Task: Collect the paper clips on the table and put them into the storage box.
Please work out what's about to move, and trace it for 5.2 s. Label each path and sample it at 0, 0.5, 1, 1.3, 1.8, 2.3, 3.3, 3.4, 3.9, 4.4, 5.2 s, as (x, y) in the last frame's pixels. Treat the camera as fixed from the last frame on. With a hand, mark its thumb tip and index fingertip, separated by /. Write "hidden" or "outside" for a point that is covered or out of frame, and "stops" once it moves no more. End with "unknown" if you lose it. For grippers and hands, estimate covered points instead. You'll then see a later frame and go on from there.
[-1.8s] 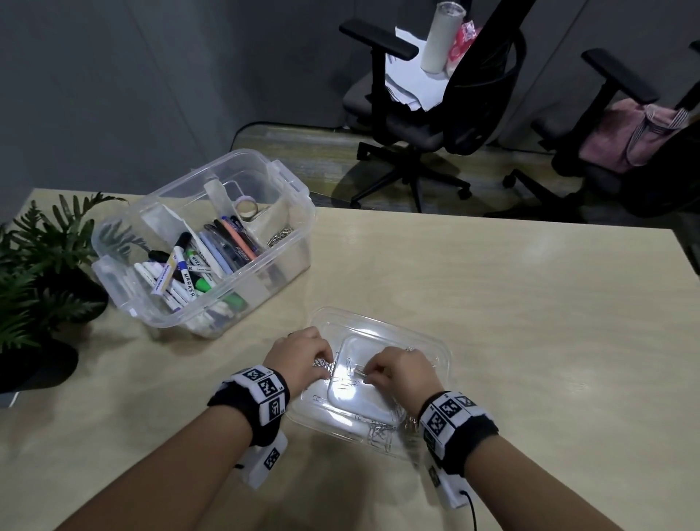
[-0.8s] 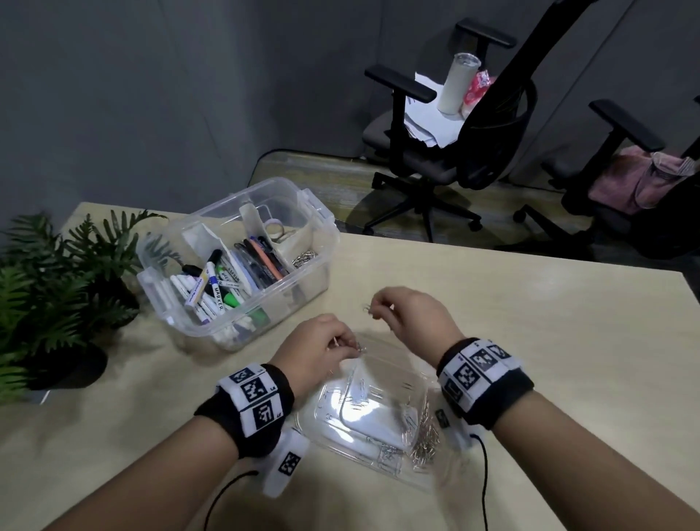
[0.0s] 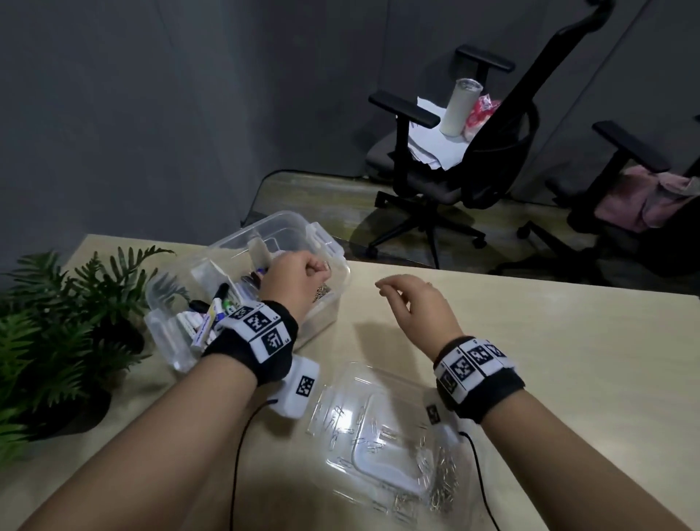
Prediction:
left hand: (328, 269)/(322, 273) (351, 313)/(344, 293) (381, 457)/(377, 412) (378, 437)/(376, 419) (371, 418)/(370, 419) (346, 409)/(348, 392) (353, 419)/(356, 416) (353, 420)/(356, 418) (330, 345)/(327, 340) (328, 285)/(325, 282) (332, 404)/(330, 389)
right hand: (383, 287)/(375, 286) (421, 392)/(420, 376) (418, 478)/(415, 423) (416, 443)/(419, 434) (415, 438)/(416, 432) (414, 432)/(404, 428) (402, 435)/(400, 434) (403, 424)/(402, 426) (331, 281)/(333, 281) (363, 280)/(358, 275) (360, 440)/(366, 403)

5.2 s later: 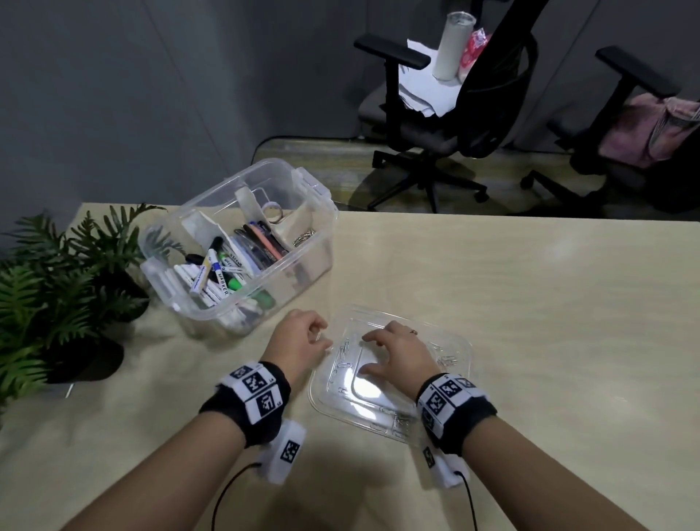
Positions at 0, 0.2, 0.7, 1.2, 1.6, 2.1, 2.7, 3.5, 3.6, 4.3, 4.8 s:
left hand: (330, 338)/(327, 326) (315, 351)/(313, 342) (322, 349)/(315, 341) (323, 340)/(323, 345) (337, 363)/(341, 352) (342, 369)/(339, 363) (336, 368)/(331, 364) (324, 367)/(316, 369) (324, 365)/(320, 370) (338, 388)/(337, 385) (339, 387)/(336, 383)
right hand: (359, 369)/(364, 338) (343, 369)/(353, 335) (337, 353)/(343, 343) (341, 351)/(350, 351) (399, 355)/(399, 355) (421, 381)/(416, 376) (414, 368)/(412, 369) (395, 375)/(394, 382) (394, 373)/(395, 377) (378, 368)/(383, 368) (378, 367)/(383, 368)

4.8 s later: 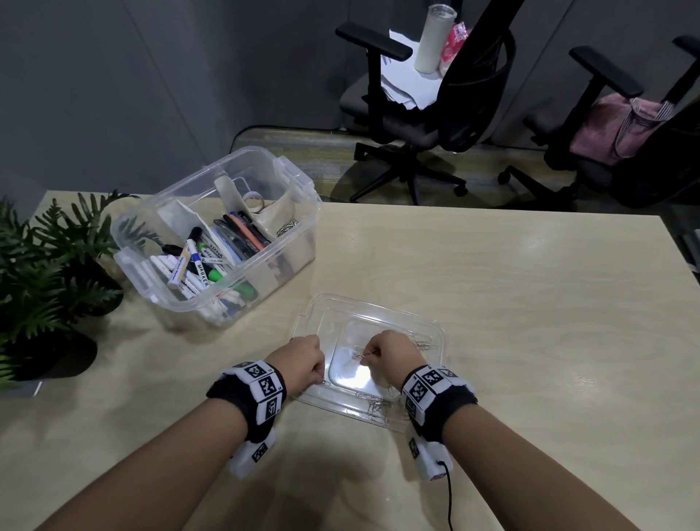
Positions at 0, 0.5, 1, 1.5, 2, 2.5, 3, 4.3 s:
clear plastic lid with white handle: (369, 360) (369, 360) (369, 360) (369, 360) (368, 363) (380, 340) stops
few silver paper clips: (361, 357) (333, 238) hidden hidden hidden hidden hidden hidden
bunch of silver paper clips: hidden hidden hidden hidden hidden hidden (421, 361) (401, 299)
left hand: (323, 377)/(320, 374) (306, 244)/(306, 245) (279, 217)/(284, 221) (380, 330)/(378, 306) (394, 390)/(387, 374) (396, 346)/(398, 341) (408, 352)/(408, 350) (370, 284)/(369, 286)
right hand: (361, 357)/(367, 358) (337, 245)/(343, 245) (293, 199)/(294, 201) (414, 332)/(418, 308) (416, 389)/(416, 335) (424, 366)/(425, 354) (423, 359)/(428, 360) (405, 303)/(410, 303)

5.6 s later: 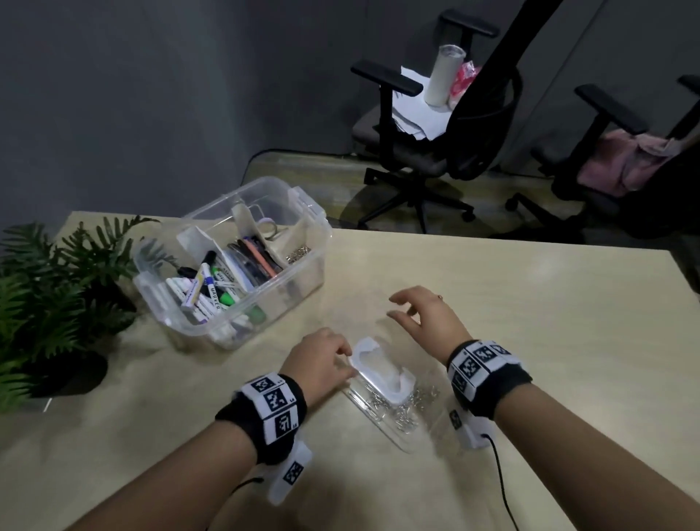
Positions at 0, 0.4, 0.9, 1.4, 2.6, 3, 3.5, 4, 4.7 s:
clear plastic lid with white handle: (385, 367) (383, 366) (383, 366) (405, 355) (401, 355) (401, 355) (401, 355) (401, 355) (407, 351)
bunch of silver paper clips: hidden hidden hidden (400, 409) (395, 338) (307, 243) hidden hidden hidden
bunch of silver paper clips: hidden hidden hidden (416, 406) (414, 342) (352, 253) hidden hidden hidden
left hand: (359, 364)/(352, 349) (375, 402)/(366, 382) (402, 426)/(391, 402) (415, 420)/(403, 390) (388, 337)/(389, 337) (303, 244)/(305, 248) (291, 251)/(289, 247) (351, 277)/(349, 266) (381, 381)/(365, 357)
right hand: (387, 310)/(387, 299) (446, 372)/(436, 362) (429, 409)/(431, 374) (421, 424)/(410, 391) (421, 344)/(420, 345) (361, 256)/(362, 257) (301, 229)/(301, 219) (361, 242)/(363, 242) (407, 398)/(402, 360)

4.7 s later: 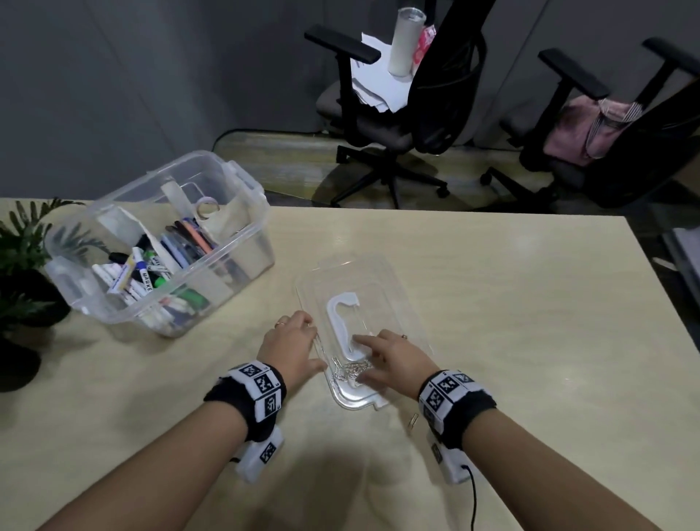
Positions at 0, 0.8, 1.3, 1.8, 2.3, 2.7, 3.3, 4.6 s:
clear plastic lid with white handle: (361, 328) (365, 335) (368, 336) (367, 335) (369, 335) (370, 335) (371, 336) (335, 342)
left hand: (332, 361)/(317, 337) (347, 394)/(344, 373) (356, 411)/(351, 397) (362, 386)/(357, 367) (362, 377)/(364, 374) (356, 369)/(361, 372) (346, 378)/(358, 375) (211, 210)/(218, 201)
right hand: (358, 376)/(355, 338) (375, 392)/(365, 372) (367, 393)/(367, 382) (370, 385)/(371, 384) (373, 378)/(372, 378) (380, 373)/(380, 375) (379, 375)/(381, 376) (235, 206)/(236, 203)

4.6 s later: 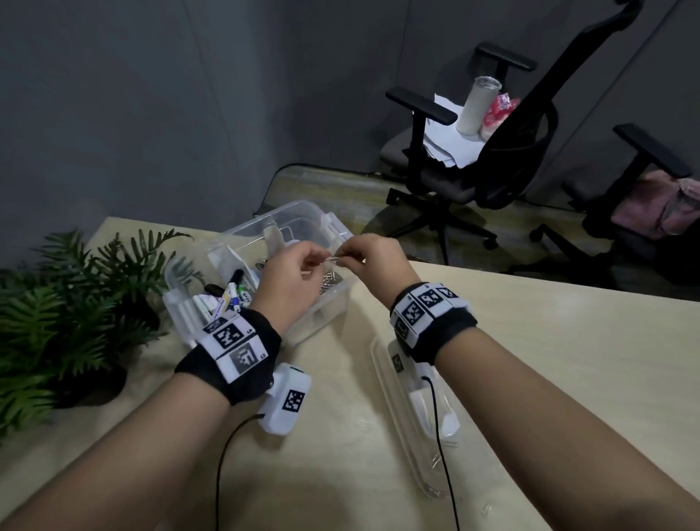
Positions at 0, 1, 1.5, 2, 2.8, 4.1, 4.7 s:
clear plastic lid with white handle: (429, 414) (446, 405) (453, 409) (453, 410) (456, 410) (467, 406) (474, 397)
left hand: (321, 263)/(328, 255) (418, 477)/(414, 449) (430, 481)/(429, 460) (434, 481)/(432, 470) (438, 489)/(430, 471) (448, 488)/(447, 472) (447, 461)/(447, 462)
right hand: (341, 261)/(341, 257) (428, 428)/(433, 421) (467, 459)/(463, 451) (456, 453)/(460, 455) (446, 466)/(445, 462) (487, 493)/(482, 487) (488, 499)/(481, 494)

